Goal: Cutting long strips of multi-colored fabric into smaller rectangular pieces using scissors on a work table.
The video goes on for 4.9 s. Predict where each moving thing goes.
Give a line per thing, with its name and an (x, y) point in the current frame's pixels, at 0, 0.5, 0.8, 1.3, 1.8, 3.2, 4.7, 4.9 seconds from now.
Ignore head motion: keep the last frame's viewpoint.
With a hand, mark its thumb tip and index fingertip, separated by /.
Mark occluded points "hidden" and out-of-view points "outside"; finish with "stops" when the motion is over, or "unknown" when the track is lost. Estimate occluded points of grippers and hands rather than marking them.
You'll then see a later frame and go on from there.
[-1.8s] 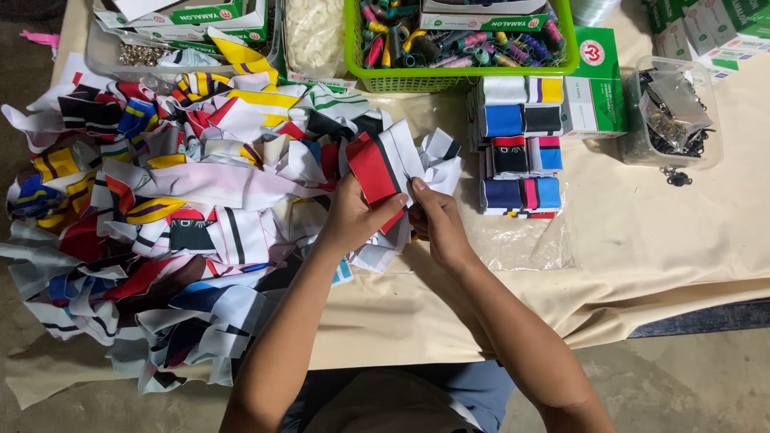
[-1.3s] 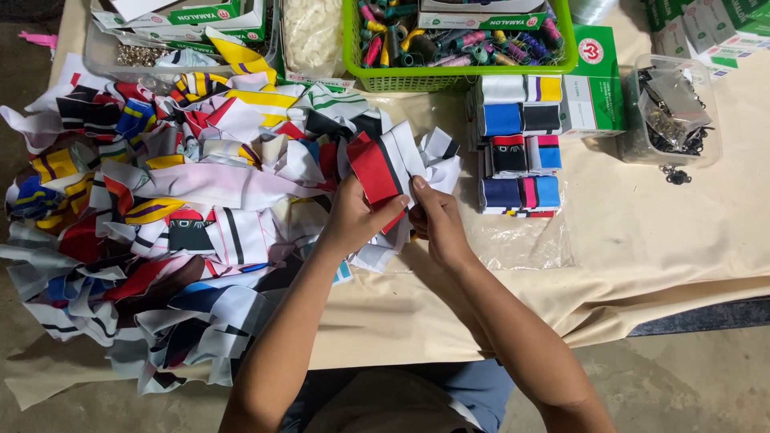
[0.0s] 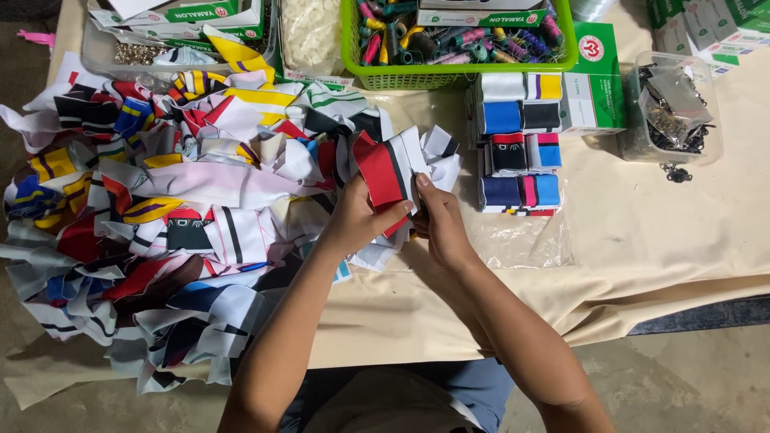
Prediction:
red, black and white fabric strip: (386, 174) (388, 175) (389, 177) (389, 176) (392, 179) (372, 171) (367, 181) (352, 180)
small black thread snips: (416, 190) (419, 191) (419, 191) (421, 190) (422, 191) (433, 186) (445, 171) (452, 172)
left hand: (408, 208)/(403, 180) (409, 210)/(403, 182) (412, 210)/(405, 186) (412, 211)/(406, 182) (413, 212)/(407, 185) (392, 197)/(384, 162) (337, 146)/(339, 143) (294, 135)/(321, 123)
right hand: (418, 171)/(424, 216) (419, 168)/(420, 213) (417, 167)/(420, 212) (419, 170)/(425, 213) (419, 166)/(417, 209) (440, 171)/(424, 199) (411, 183)/(412, 194) (417, 180)/(422, 185)

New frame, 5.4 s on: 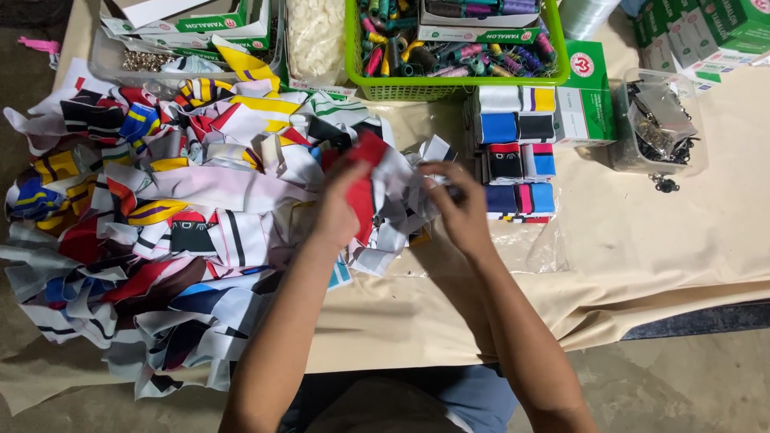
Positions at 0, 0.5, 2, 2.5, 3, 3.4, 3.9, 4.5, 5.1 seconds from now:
red, black and white fabric strip: (369, 180) (382, 192) (381, 199) (385, 206) (376, 208) (382, 214) (387, 204) (373, 201) (364, 183)
small black thread snips: (450, 190) (428, 194) (434, 188) (423, 199) (432, 194) (426, 191) (436, 192) (449, 179) (402, 190)
left hand: (370, 158)/(370, 148) (383, 165)/(382, 176) (413, 180)/(404, 186) (404, 177)/(387, 204) (379, 171)/(383, 185) (404, 181)/(400, 194) (397, 175)/(397, 182) (365, 160)/(360, 161) (378, 164)/(366, 147)
right hand: (426, 175)/(422, 168) (400, 194)/(408, 199) (414, 182)/(410, 182) (408, 196)/(416, 211) (401, 190)/(415, 200) (401, 185)/(404, 181) (410, 187)/(411, 202) (433, 174)/(432, 168) (411, 187)/(389, 210)

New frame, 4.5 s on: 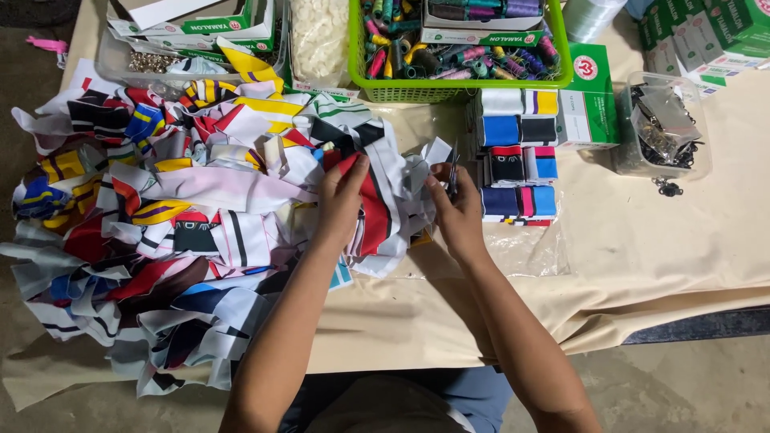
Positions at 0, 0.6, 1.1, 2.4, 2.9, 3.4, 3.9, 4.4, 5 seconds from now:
red, black and white fabric strip: (375, 202) (367, 184) (375, 180) (390, 182) (392, 183) (395, 187) (396, 190) stops
small black thread snips: (451, 182) (404, 191) (403, 198) (417, 199) (419, 195) (420, 193) (425, 194) stops
left hand: (367, 161)/(363, 162) (380, 166)/(369, 149) (393, 191)/(385, 174) (406, 202)/(402, 181) (407, 203)/(403, 188) (410, 203)/(404, 189) (410, 208)/(408, 191) stops
right hand: (435, 176)/(435, 170) (413, 188)/(391, 211) (406, 193)/(403, 221) (420, 185)/(414, 219) (424, 185)/(415, 217) (423, 184)/(417, 215) (430, 182)/(420, 213) stops

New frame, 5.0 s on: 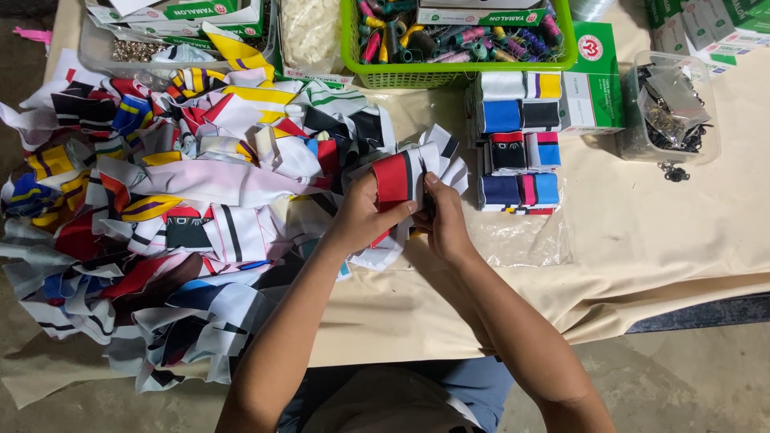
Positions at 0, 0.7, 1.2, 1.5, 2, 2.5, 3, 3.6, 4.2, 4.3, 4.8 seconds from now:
red, black and white fabric strip: (398, 182) (399, 183) (397, 181) (371, 176) (383, 192) (390, 195) (358, 181) (382, 190) (383, 190) (385, 190) (362, 166)
small black thread snips: (426, 188) (428, 188) (426, 187) (456, 171) (443, 170) (457, 168) (459, 175) (429, 180) (447, 173) (450, 172) (416, 181)
left hand: (413, 200)/(408, 178) (414, 207)/(411, 179) (412, 205)/(409, 185) (392, 187)/(382, 165) (394, 175)/(380, 121) (380, 148)/(403, 196) (303, 132)/(329, 131) (412, 185)/(400, 174) (384, 158)/(387, 155) (395, 162)/(393, 153) (382, 167)/(364, 135)
right hand: (428, 174)/(420, 208) (428, 173)/(417, 208) (427, 172)/(418, 206) (442, 163)/(433, 178) (413, 178)/(412, 187) (429, 177)/(419, 165) (419, 175)/(425, 170) (401, 187)/(411, 195) (411, 176)/(416, 184) (415, 174)/(416, 179) (424, 169)/(408, 208)

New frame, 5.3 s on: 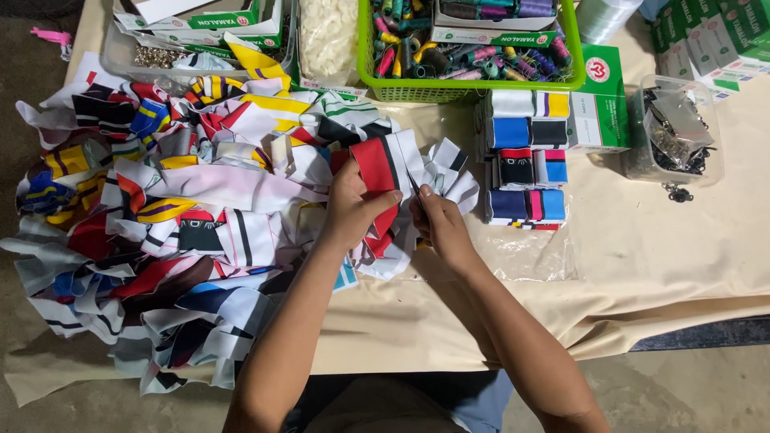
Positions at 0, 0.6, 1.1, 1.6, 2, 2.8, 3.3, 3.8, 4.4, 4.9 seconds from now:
red, black and white fabric strip: (383, 176) (400, 181) (401, 180) (401, 180) (401, 181) (392, 174) (390, 183) (390, 189) (386, 190) (376, 196)
small black thread snips: (416, 191) (427, 193) (428, 192) (430, 195) (431, 193) (424, 185) (418, 167) (411, 175) (410, 178) (401, 188)
left hand: (410, 194)/(391, 156) (417, 206)/(409, 181) (424, 207)/(414, 180) (428, 209)/(417, 180) (426, 207)/(415, 183) (413, 200)/(402, 166) (386, 145)/(384, 138) (383, 149)/(383, 173) (402, 166)/(395, 164) (387, 166)/(377, 152)
right hand: (424, 185)/(415, 220) (435, 183)/(421, 219) (437, 184)/(424, 220) (436, 182)/(433, 223) (442, 185)/(428, 219) (428, 163)/(420, 204) (413, 148)/(407, 189) (415, 160)/(400, 187) (417, 164)/(410, 203) (411, 174)/(400, 211)

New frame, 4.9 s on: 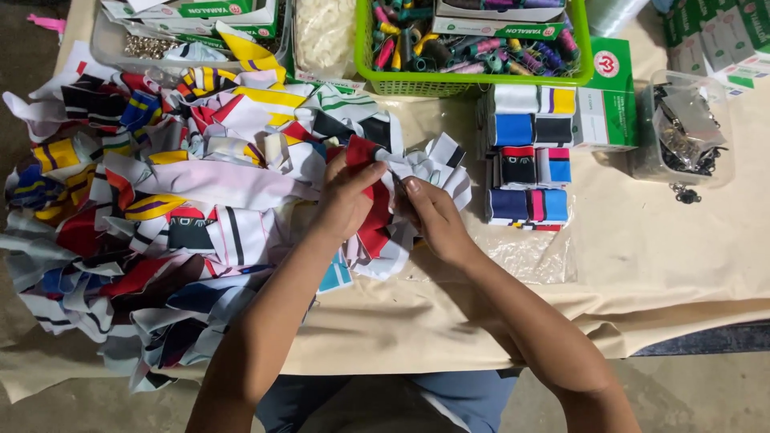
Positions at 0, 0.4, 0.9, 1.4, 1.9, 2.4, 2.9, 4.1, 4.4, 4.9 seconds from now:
red, black and white fabric strip: (374, 196) (375, 192) (381, 187) (382, 186) (381, 186) (384, 184) (382, 182) (388, 185) stops
small black thread snips: (399, 189) (404, 188) (410, 189) (411, 189) (413, 193) (414, 190) (412, 190) (419, 189) stops
left hand: (386, 165)/(376, 150) (373, 160)/(372, 163) (394, 178)/(391, 177) (398, 182)/(390, 177) (402, 181)/(395, 175) (399, 187)/(395, 177) (392, 183)/(389, 179) (403, 190)/(399, 185) (406, 194)/(402, 191) (408, 196)/(404, 191)
right hand: (411, 174)/(399, 213) (413, 179)/(408, 213) (419, 183)/(416, 215) (418, 182)/(413, 213) (419, 181)/(416, 214) (422, 185)/(411, 214) (417, 183)/(414, 216) (426, 181)/(418, 214) stops

